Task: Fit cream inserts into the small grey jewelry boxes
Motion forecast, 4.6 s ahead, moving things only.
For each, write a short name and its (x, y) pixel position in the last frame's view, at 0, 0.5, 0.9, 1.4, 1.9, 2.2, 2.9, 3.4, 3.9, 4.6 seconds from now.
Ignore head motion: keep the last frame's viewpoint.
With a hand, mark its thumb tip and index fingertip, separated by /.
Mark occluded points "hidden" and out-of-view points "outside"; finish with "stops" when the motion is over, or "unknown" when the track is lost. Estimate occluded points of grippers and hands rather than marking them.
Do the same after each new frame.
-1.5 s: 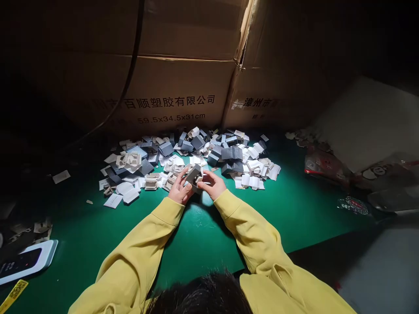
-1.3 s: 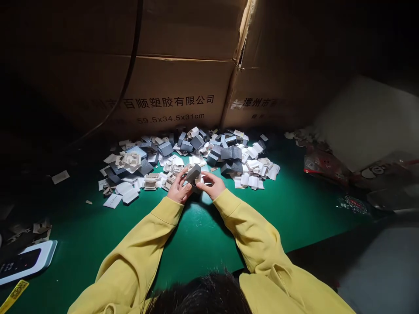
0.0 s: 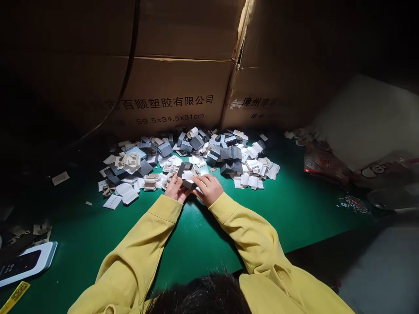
small grey hinged jewelry box: (187, 175) (186, 177) (193, 178) (195, 179) (197, 181) (197, 178) (197, 179) (190, 179) (197, 182) (193, 185)
cream box insert: (189, 176) (189, 178) hidden hidden hidden hidden hidden hidden (197, 185) (193, 188)
left hand: (182, 176)/(183, 169) (183, 176)/(184, 169) (192, 182)/(189, 172) (192, 182)/(191, 172) (193, 185)/(192, 173) (193, 183)/(193, 175) (194, 184)/(191, 173) (188, 180)/(186, 171) (190, 182)/(195, 172) (198, 187)/(196, 179)
right hand: (190, 189)/(189, 180) (189, 191)/(188, 185) (192, 185)/(194, 177) (194, 186)/(193, 182) (194, 189)/(191, 187) (194, 187)/(192, 185) (194, 187)/(192, 188) (188, 193)/(186, 186) (195, 181)/(201, 189) (198, 185)/(199, 187)

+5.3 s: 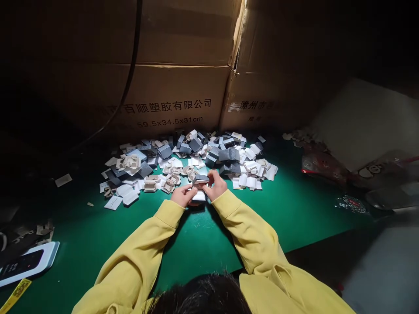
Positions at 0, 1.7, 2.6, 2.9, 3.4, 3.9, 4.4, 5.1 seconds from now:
small grey hinged jewelry box: (200, 186) (201, 187) (236, 138) (231, 143) stops
small grey hinged jewelry box: (165, 152) (165, 152) (165, 152) (165, 152) (172, 153) (201, 174) (194, 181) (180, 178)
left hand: (199, 189)/(198, 188) (199, 196)/(200, 187) (230, 144)/(236, 136) (219, 152)/(221, 138) (175, 155)/(175, 151) (195, 186)/(198, 178) (197, 187)/(194, 171) (171, 172)/(176, 164)
right hand: (201, 184)/(205, 178) (195, 188)/(199, 189) (249, 139)/(248, 137) (246, 148)/(244, 140) (206, 178)/(201, 178) (207, 174)/(204, 169) (200, 182)/(198, 180) (204, 172)/(201, 169)

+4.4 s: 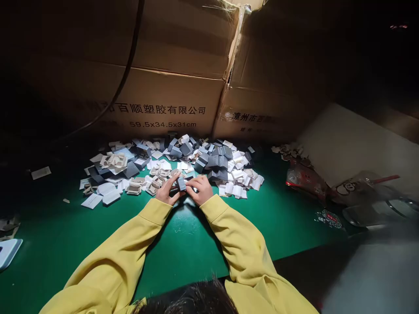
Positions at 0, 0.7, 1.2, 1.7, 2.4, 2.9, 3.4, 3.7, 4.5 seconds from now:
small grey hinged jewelry box: (180, 185) (167, 181) (173, 185) (173, 190) (180, 191) stops
cream ring cushion insert: hidden (189, 187) (189, 187) (190, 183) (194, 182) (195, 178) (183, 193) (183, 194) (180, 197)
left hand: (183, 191)/(181, 175) (158, 174)/(164, 167) (167, 178)/(179, 173) (171, 179)/(183, 181) (178, 182)/(185, 183) (176, 181)/(183, 178) (179, 184)/(184, 184) (181, 184)/(185, 185) unknown
right hand: (186, 187)/(185, 185) (192, 177)/(189, 174) (193, 174)/(191, 176) (191, 179)/(193, 179) (191, 183)/(190, 182) (197, 175)/(196, 177) (184, 187)/(184, 191) (182, 189)/(182, 191) (181, 194)/(183, 192)

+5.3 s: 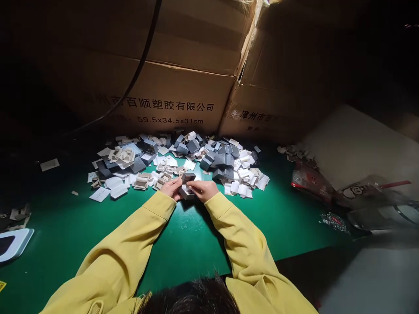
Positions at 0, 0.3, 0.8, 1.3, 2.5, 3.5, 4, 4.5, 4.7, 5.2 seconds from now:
small grey hinged jewelry box: (187, 187) (173, 179) (184, 183) (189, 188) (177, 186) (180, 190) (173, 189) (173, 191) (173, 191) (176, 187)
cream ring cushion insert: (186, 189) (172, 180) (183, 185) (188, 190) (180, 189) (181, 193) (174, 190) (175, 193) (175, 193) (177, 189)
flat cream lid insert: hidden (194, 185) (199, 176) (190, 182) (175, 178) (183, 182) (177, 182) stops
left hand: (184, 179)/(188, 177) (168, 171)/(176, 167) (179, 177)/(186, 173) (186, 183)/(192, 179) (180, 176)/(181, 175) (182, 179)/(189, 179) (177, 178)/(182, 179) (179, 181)/(186, 180) (179, 180)/(186, 181) (179, 177)/(185, 173)
right hand: (190, 187)/(186, 185) (201, 178)/(199, 177) (200, 177)/(198, 173) (194, 180)/(191, 179) (196, 178)/(193, 177) (205, 179)/(197, 179) (196, 187)/(194, 181) (193, 190)/(189, 177) (192, 190)/(189, 177) (195, 186)/(195, 176)

